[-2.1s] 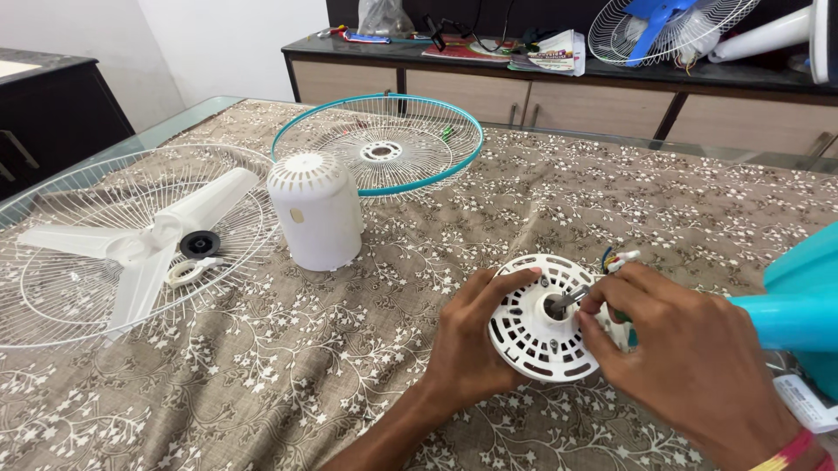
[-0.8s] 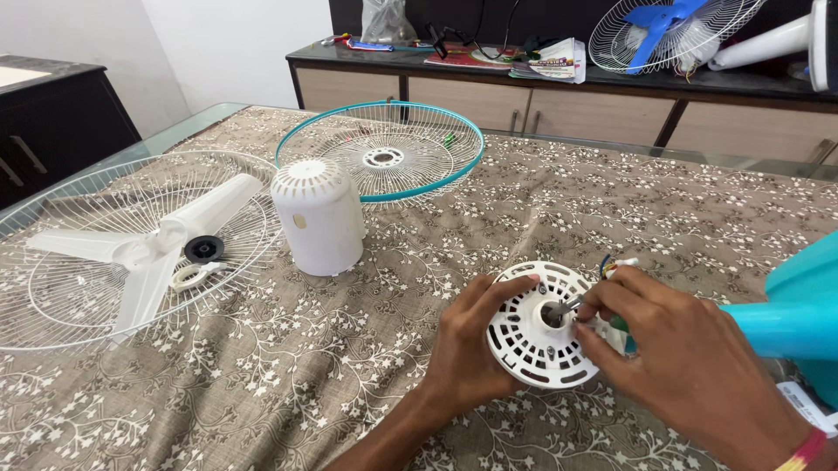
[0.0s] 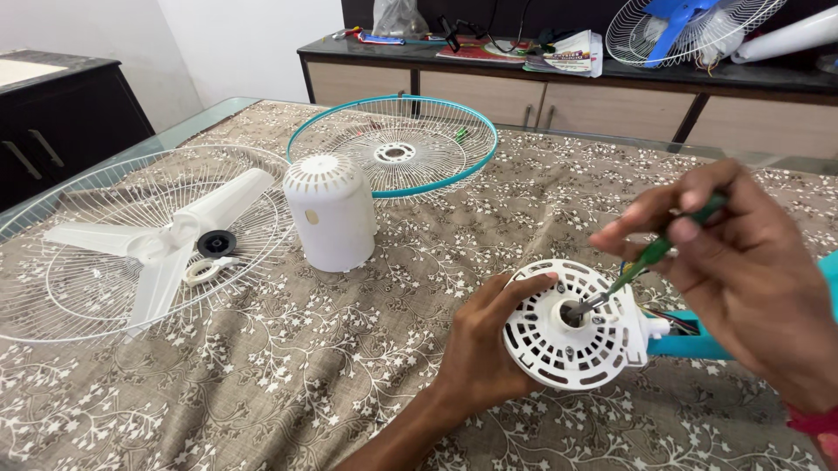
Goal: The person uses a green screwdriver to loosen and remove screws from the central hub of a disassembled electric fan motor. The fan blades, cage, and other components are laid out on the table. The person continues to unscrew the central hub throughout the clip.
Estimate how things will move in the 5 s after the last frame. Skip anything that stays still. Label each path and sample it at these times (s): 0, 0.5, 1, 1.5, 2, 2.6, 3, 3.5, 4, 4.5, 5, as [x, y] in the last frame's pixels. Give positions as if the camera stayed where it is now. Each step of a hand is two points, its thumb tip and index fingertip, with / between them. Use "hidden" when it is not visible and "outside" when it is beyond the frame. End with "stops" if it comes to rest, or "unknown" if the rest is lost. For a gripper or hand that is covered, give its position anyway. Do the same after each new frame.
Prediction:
green screwdriver: [653, 251] [643, 276] [648, 282] [642, 291] [652, 297] [639, 297] [649, 293] [644, 284] [640, 246] [620, 259] [615, 254]
right hand: [681, 218]/[680, 214] [651, 263]/[644, 256] [637, 296]/[629, 225] [631, 306]/[630, 226] [638, 314]/[646, 237] [645, 301]/[647, 247] [635, 299]/[649, 256] [640, 285]/[671, 227] [656, 229]/[663, 192] [627, 255]/[626, 193] [621, 248]/[620, 182]

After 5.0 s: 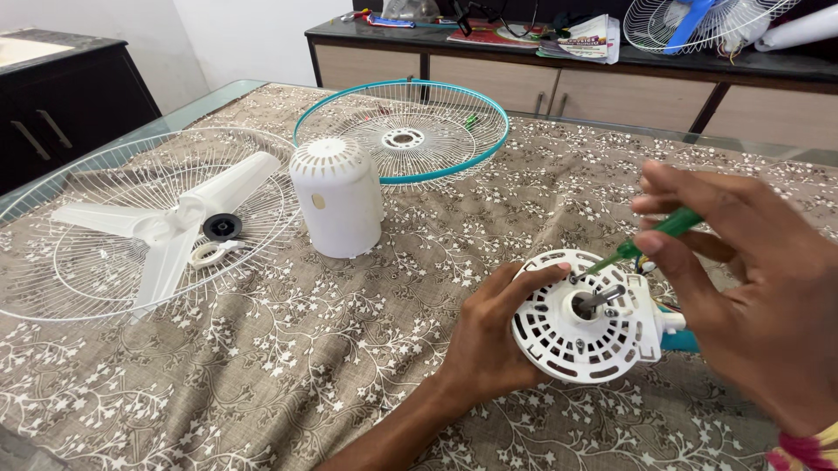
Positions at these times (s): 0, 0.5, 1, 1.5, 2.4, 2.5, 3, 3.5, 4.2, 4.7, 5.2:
green screwdriver: [639, 245] [615, 248] [711, 246] [660, 263] [642, 262] [642, 261] [643, 259] [639, 257] [685, 274] [692, 295] [696, 321]
left hand: [572, 365]/[563, 273] [570, 347]/[555, 266] stops
right hand: [646, 238]/[648, 168] [604, 251]/[614, 217] [752, 181]/[722, 193] [673, 228]/[667, 223] [655, 232]/[630, 189] [652, 233]/[627, 194] [636, 259]/[627, 191] [634, 270]/[626, 212] [712, 274]/[715, 243] [732, 301]/[745, 278] [719, 324]/[708, 305]

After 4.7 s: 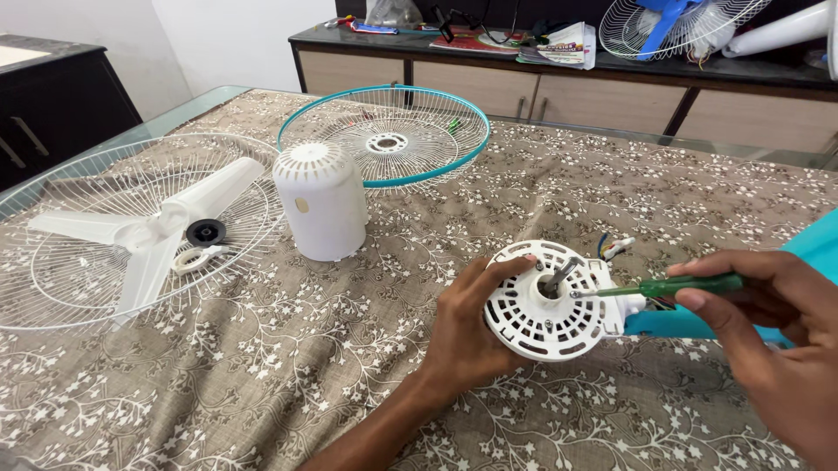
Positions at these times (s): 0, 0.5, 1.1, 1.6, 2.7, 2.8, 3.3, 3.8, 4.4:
green screwdriver: [659, 287] [665, 311] [638, 316] [632, 305] [665, 298] [663, 287] [643, 277] [636, 272] [625, 275]
right hand: [694, 291]/[706, 268] [685, 313]/[675, 296] [665, 335]/[654, 314] [648, 315]/[642, 295] [664, 309]/[646, 288] [667, 301]/[644, 277] [647, 296]/[626, 267] [632, 295]/[619, 271] [615, 274]/[631, 239]

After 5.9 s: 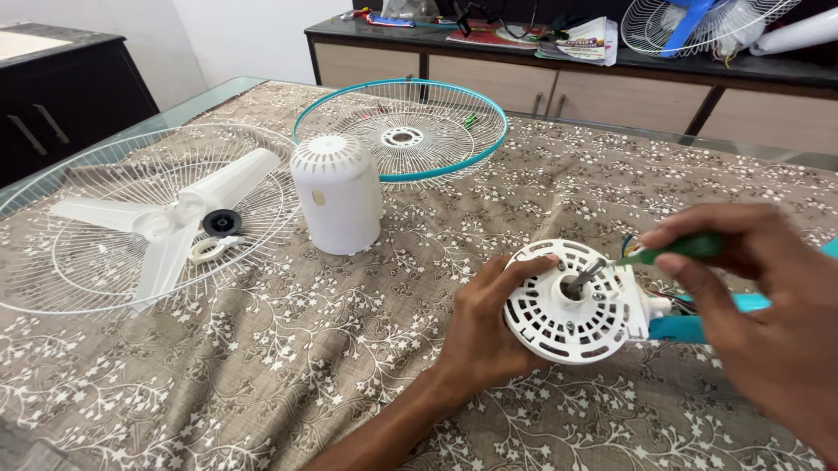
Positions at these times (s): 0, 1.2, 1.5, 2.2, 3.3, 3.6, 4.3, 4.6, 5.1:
green screwdriver: [665, 251] [649, 258] [648, 254] [646, 251] [657, 259] [656, 277] [670, 260] [671, 253] [669, 264]
left hand: [564, 352]/[553, 266] [563, 348]/[555, 267] [562, 348]/[555, 267] [565, 348]/[555, 267] [562, 351]/[555, 269] [557, 346]/[551, 270] [580, 348]/[574, 267] stops
right hand: [663, 260]/[674, 227] [664, 258]/[650, 201] [657, 262]/[654, 188] [658, 263]/[673, 192] [681, 249]/[676, 208] [652, 270]/[674, 225] [670, 252]/[689, 218] [680, 247]/[706, 206] [681, 260]/[684, 222]

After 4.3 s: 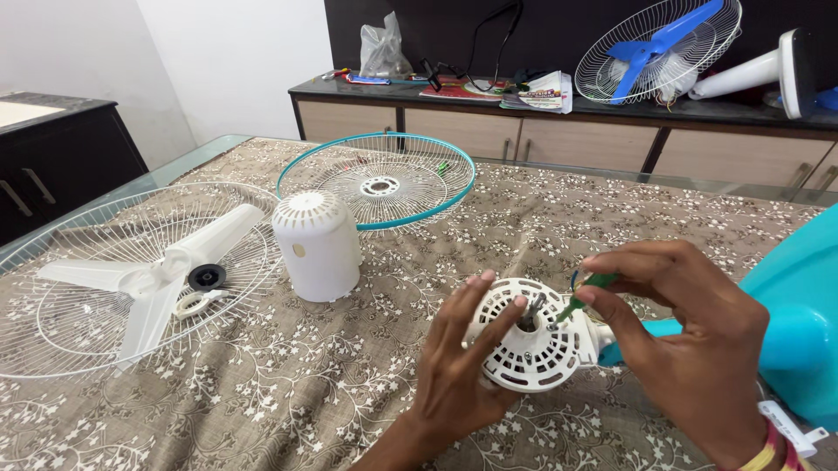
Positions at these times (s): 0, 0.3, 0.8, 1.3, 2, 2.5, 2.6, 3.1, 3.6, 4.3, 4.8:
green screwdriver: [583, 296] [584, 289] [586, 298] [572, 296] [586, 296] [582, 295] [585, 297] [571, 292] [649, 318] [608, 338] [599, 321]
left hand: [536, 378]/[518, 304] [525, 375]/[519, 306] [527, 379]/[521, 308] [522, 376]/[519, 307] [535, 384]/[522, 317] [525, 376]/[544, 345] [520, 376]/[543, 343] [519, 374]/[546, 343] [559, 405]/[547, 346] [563, 381]/[533, 333] [565, 384]/[537, 327]
right hand: [583, 288]/[592, 260] [591, 284]/[604, 249] [595, 295]/[592, 263] [577, 300]/[565, 250] [584, 305]/[579, 251] [586, 302]/[578, 265] [580, 301]/[578, 263] [576, 306]/[574, 283] [643, 326]/[645, 311] [589, 348]/[590, 337] [556, 356]/[577, 314]

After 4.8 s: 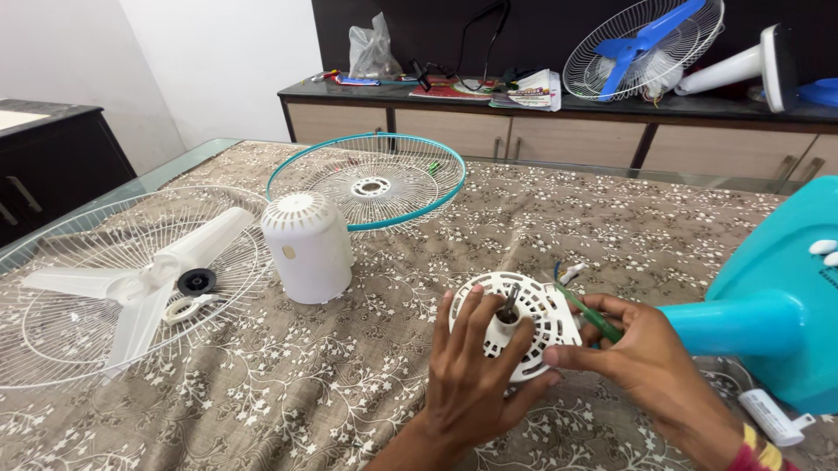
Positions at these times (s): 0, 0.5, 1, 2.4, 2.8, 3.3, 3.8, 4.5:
green screwdriver: [589, 315] [581, 317] [578, 316] [580, 319] [669, 271] [588, 348] stops
white fan motor housing on teal stand: [505, 327] [522, 332] [511, 332] [507, 330] stops
left hand: [556, 378]/[527, 321] [561, 362]/[542, 317] [520, 364]/[521, 327] [518, 338]/[513, 323] [518, 331]/[512, 313] [512, 327]/[516, 315] stops
right hand: [547, 350]/[568, 308] [543, 362]/[568, 337] [542, 362]/[571, 334] [558, 326]/[560, 319] [640, 287]/[624, 266] [579, 345]/[576, 334] [569, 346]/[573, 336] [570, 345]/[575, 338]

